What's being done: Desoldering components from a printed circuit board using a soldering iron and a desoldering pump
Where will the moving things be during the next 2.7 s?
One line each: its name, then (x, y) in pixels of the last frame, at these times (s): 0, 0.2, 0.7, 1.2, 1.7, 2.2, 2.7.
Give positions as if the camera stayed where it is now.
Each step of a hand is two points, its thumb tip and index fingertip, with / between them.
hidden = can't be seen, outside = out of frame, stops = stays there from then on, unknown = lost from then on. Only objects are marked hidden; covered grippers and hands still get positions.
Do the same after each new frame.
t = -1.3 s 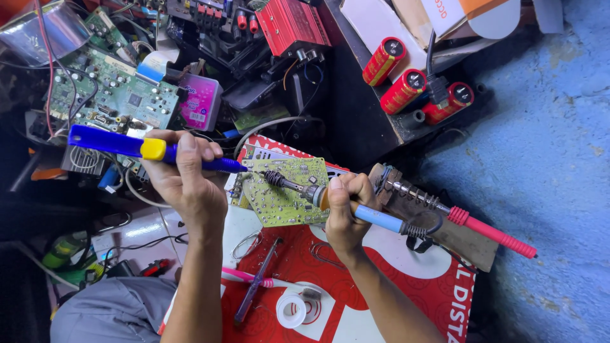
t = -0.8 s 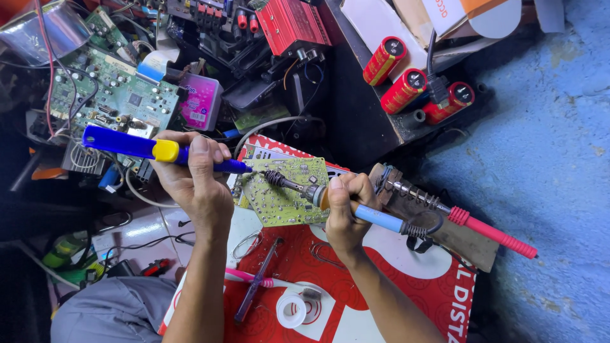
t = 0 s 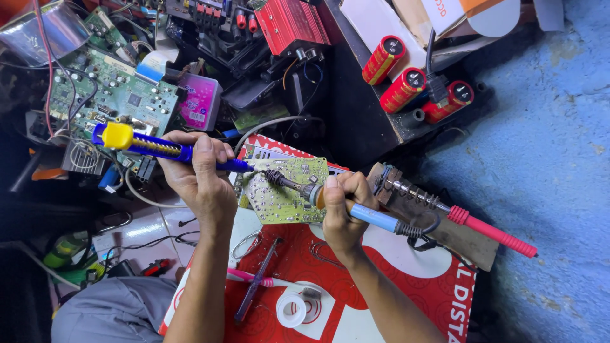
blue and yellow desoldering pump: (175, 152) (173, 150) (216, 140) (218, 160) stops
soldering iron with light blue handle: (333, 202) (332, 202) (342, 204) (362, 192) (365, 194) (383, 190) (359, 189)
left hand: (204, 139)/(194, 138) (197, 136)/(186, 137) (241, 146)/(235, 152) (245, 154)/(245, 158) (246, 159)/(246, 160) (243, 157)/(243, 160) (242, 147)/(240, 155)
right hand: (334, 176)/(338, 203) (334, 178)/(338, 205) (346, 181)/(343, 206) (387, 175)/(376, 194) (396, 176)/(382, 193) (417, 177)/(400, 190) (388, 184)/(365, 188)

